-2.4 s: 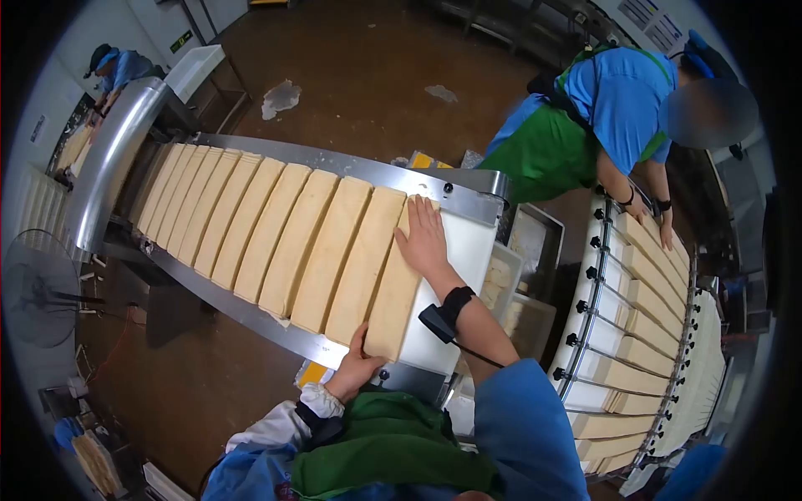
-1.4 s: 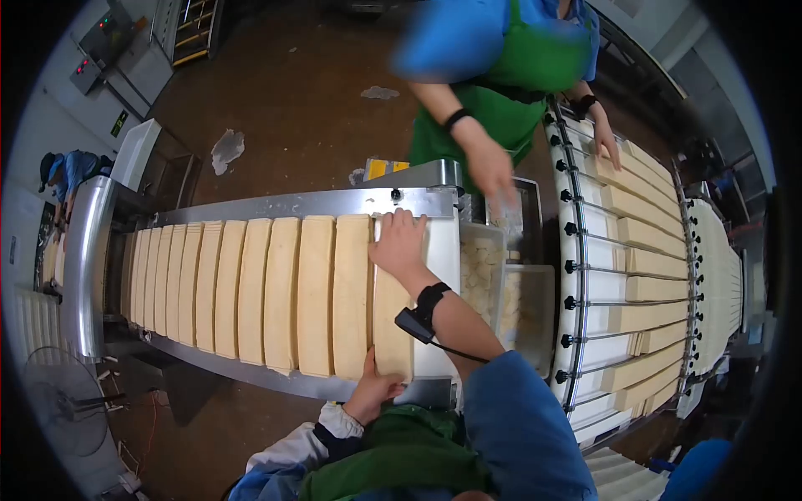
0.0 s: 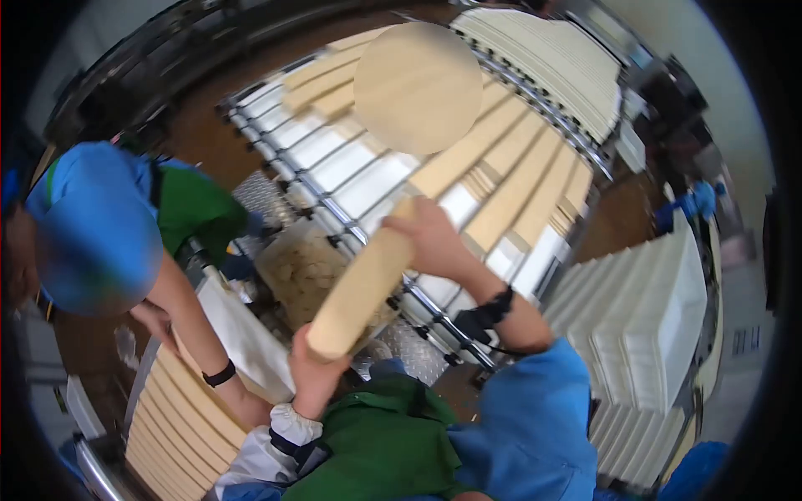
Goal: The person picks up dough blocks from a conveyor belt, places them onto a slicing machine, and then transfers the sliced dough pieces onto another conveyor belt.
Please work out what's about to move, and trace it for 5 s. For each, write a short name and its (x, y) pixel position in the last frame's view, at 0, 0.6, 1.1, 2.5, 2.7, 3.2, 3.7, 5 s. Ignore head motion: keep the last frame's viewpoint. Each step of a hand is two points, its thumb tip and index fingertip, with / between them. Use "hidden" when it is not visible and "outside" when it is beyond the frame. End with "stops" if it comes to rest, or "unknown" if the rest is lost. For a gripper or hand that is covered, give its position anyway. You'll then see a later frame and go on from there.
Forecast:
long dough block: (363, 281) (515, 298) (523, 276) (534, 261) (535, 259) (536, 256) (552, 236) hidden
long dough block: (203, 410) (203, 410) (203, 410) (203, 410) (203, 410) (203, 410) (203, 410) (249, 361)
left hand: (347, 357)/(316, 325) (509, 350)/(494, 326) (509, 315)/(501, 310) (515, 302)/(514, 299) (518, 297)/(515, 296) (518, 298)/(516, 295) (504, 302)/(499, 300) (262, 436)/(245, 421)
right hand: (399, 253)/(385, 225) (535, 260)/(533, 239) (546, 208)/(562, 203) (564, 207)/(571, 207) (570, 204)/(579, 205) (566, 200)/(585, 206) (524, 288)/(543, 248) (184, 363)/(172, 340)

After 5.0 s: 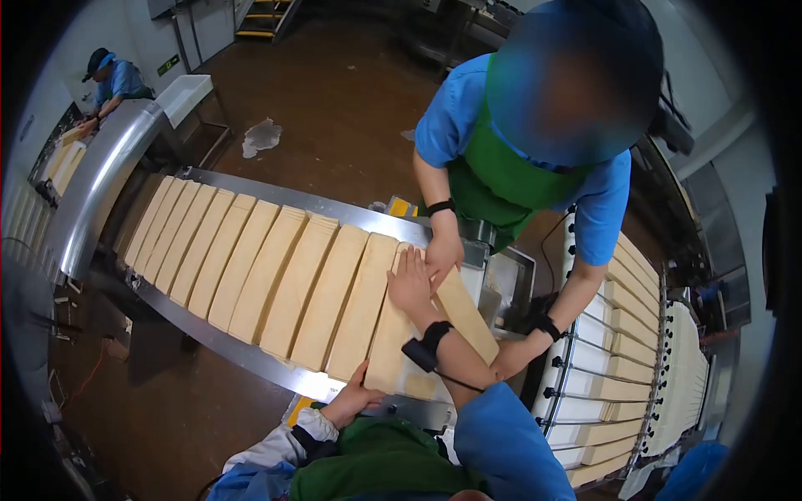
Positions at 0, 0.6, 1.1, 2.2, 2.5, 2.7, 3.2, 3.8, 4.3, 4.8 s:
long dough block: (392, 323) (419, 322) (476, 349) (600, 413) (603, 414) (605, 415) (609, 413) (600, 412) (621, 413) hidden
small dough offcut: hidden hidden hidden hidden hidden (572, 409) (574, 410) (572, 414) (559, 384) hidden
left hand: (382, 395)/(365, 363) (395, 391)/(387, 364) (415, 375)/(401, 345) (573, 414)/(578, 392) (566, 412)/(571, 399) (570, 413)/(575, 401) (573, 413)/(577, 404) (571, 412)/(574, 407) (551, 400)/(551, 394) (410, 404)/(389, 385)
right hand: (389, 273)/(406, 250) (410, 272)/(428, 259) (485, 349)/(492, 325) (608, 394)/(610, 407) (613, 400)/(615, 410) (616, 403)/(622, 416) (621, 401)/(628, 412) (608, 397)/(623, 402) (569, 407)/(596, 396) (511, 363)/(518, 340)

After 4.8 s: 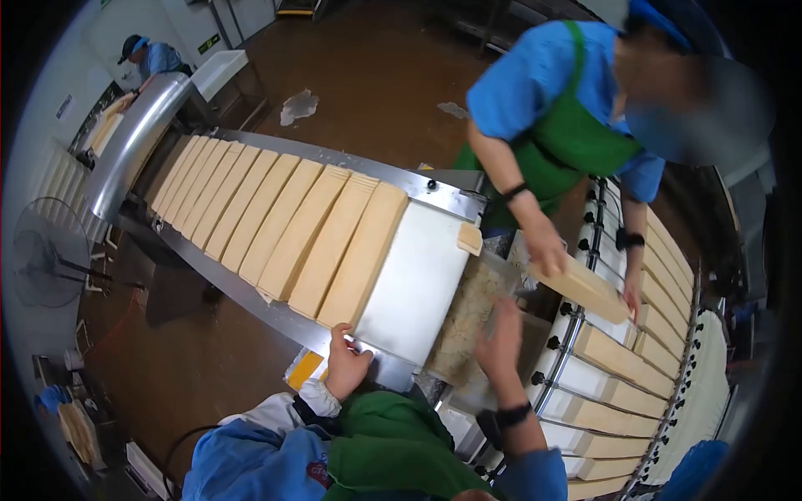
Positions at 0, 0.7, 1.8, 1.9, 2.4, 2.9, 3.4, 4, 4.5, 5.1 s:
long dough block: (365, 257) (361, 259) (575, 375) (578, 374) (602, 384) (612, 389) (612, 389) hidden hidden hidden
long dough block: (302, 233) (302, 233) (302, 233) (302, 233) (302, 233) (302, 233) (302, 233) (352, 250) (358, 260) (398, 287)
small dough offcut: hidden hidden hidden hidden (565, 358) (548, 350) hidden hidden hidden hidden
left hand: (368, 354)/(349, 328) (344, 328)/(340, 302) (529, 378)/(543, 343) (541, 381)/(557, 345) (562, 368)/(564, 340) (544, 355)/(548, 333) (510, 374)/(519, 356) (335, 329)/(315, 303) (325, 324)/(320, 292) (347, 325)/(340, 291)
right hand: (485, 327)/(496, 300) (373, 207)/(389, 187) (595, 390)/(611, 371) (600, 385)/(611, 372) (577, 385)/(585, 387) (574, 398)/(601, 391) (567, 404)/(598, 414) (369, 264)/(379, 231) (361, 213)/(376, 189) (429, 263)/(462, 245)

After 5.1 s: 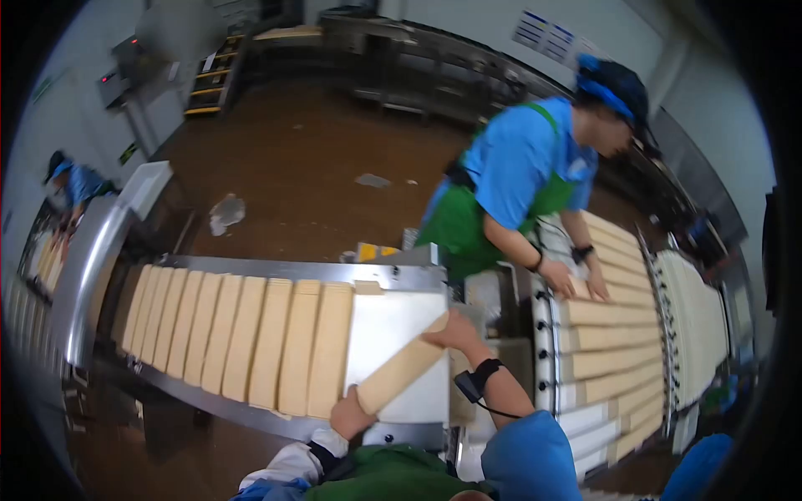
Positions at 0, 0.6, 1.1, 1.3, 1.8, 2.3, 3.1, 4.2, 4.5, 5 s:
long dough block: (402, 367) (576, 426) (605, 440) (621, 434) (625, 428) (641, 422) hidden hidden hidden hidden
long dough block: (298, 348) (298, 348) (298, 348) (298, 348) (298, 348) (298, 348) (298, 348) (342, 361) (377, 368) (449, 389)
left hand: (376, 414)/(356, 389) (515, 453)/(526, 418) (564, 468)/(567, 443) (583, 449)/(587, 433) (566, 448)/(567, 434) (595, 430)/(616, 382) unknown
right hand: (423, 340)/(442, 313) (584, 430)/(594, 412) (608, 442)/(620, 417) (616, 444)/(636, 426) (591, 444)/(604, 429) (705, 425)/(719, 399) unknown

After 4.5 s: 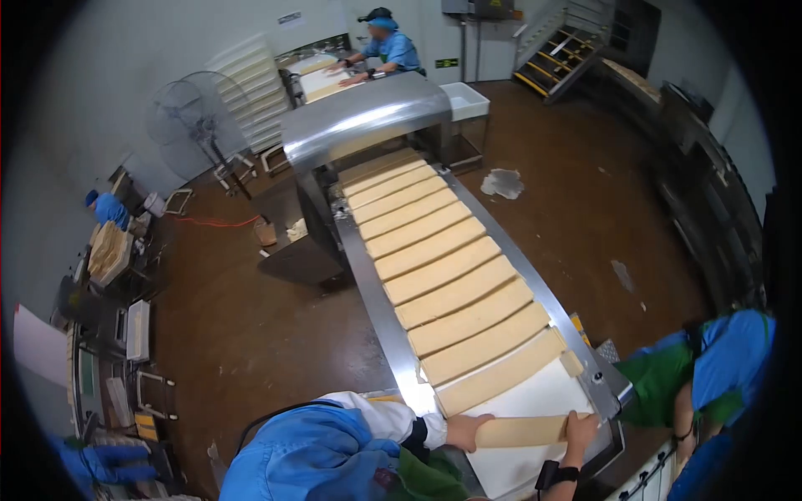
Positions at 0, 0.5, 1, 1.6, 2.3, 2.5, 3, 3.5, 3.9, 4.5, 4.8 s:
long dough block: (524, 431) (541, 499) hidden hidden hidden hidden hidden hidden hidden hidden hidden
long dough block: (486, 344) (486, 344) (486, 344) (486, 344) (486, 344) (486, 344) (493, 380) (515, 390) (516, 401) (497, 434) outside
left hand: (471, 449)/(497, 417) (489, 464)/(504, 446) outside outside outside outside/(501, 485) (451, 429)/(453, 393) (458, 423)/(470, 391) (464, 429)/(474, 396) (483, 439)/(499, 414) outside
right hand: (568, 413)/(587, 413) outside/(552, 497) unknown

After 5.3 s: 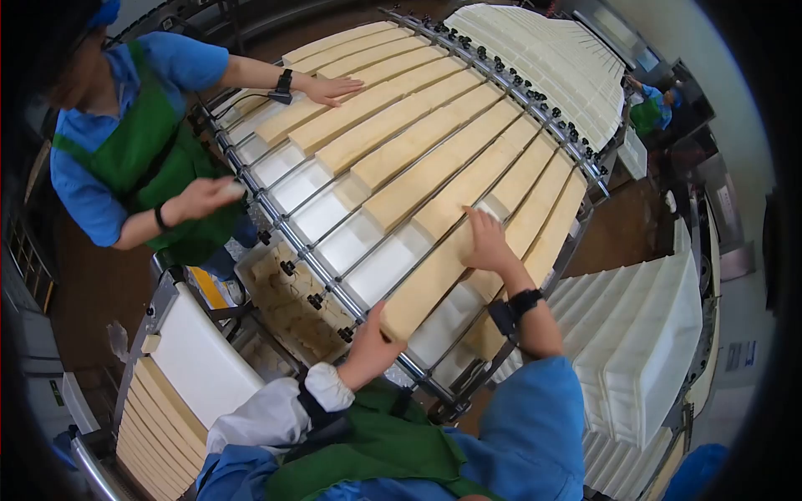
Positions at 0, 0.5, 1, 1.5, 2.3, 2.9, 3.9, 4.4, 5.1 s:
long dough block: (434, 276) (457, 242) hidden hidden hidden hidden hidden hidden hidden
long dough block: (163, 434) (163, 434) (163, 434) (163, 434) (178, 423) (183, 410) (265, 345) (366, 278) (383, 261)
small dough offcut: hidden (404, 298) (251, 345) hidden hidden hidden hidden hidden hidden
left hand: (404, 337)/(385, 301) (398, 308)/(391, 300) (272, 364)/(256, 365) (210, 442)/(204, 447) (206, 456)/(198, 449) (206, 452)/(189, 436) (248, 390)/(222, 367) (335, 338)/(303, 299) (328, 317)/(305, 299)
right hand: (467, 252)/(469, 208) (412, 298)/(413, 263) (348, 313)/(330, 274) (196, 446)/(174, 439) (153, 398)/(140, 378) (162, 362)/(152, 338) (299, 322)/(287, 294) (414, 248)/(414, 218) (342, 309)/(353, 281)

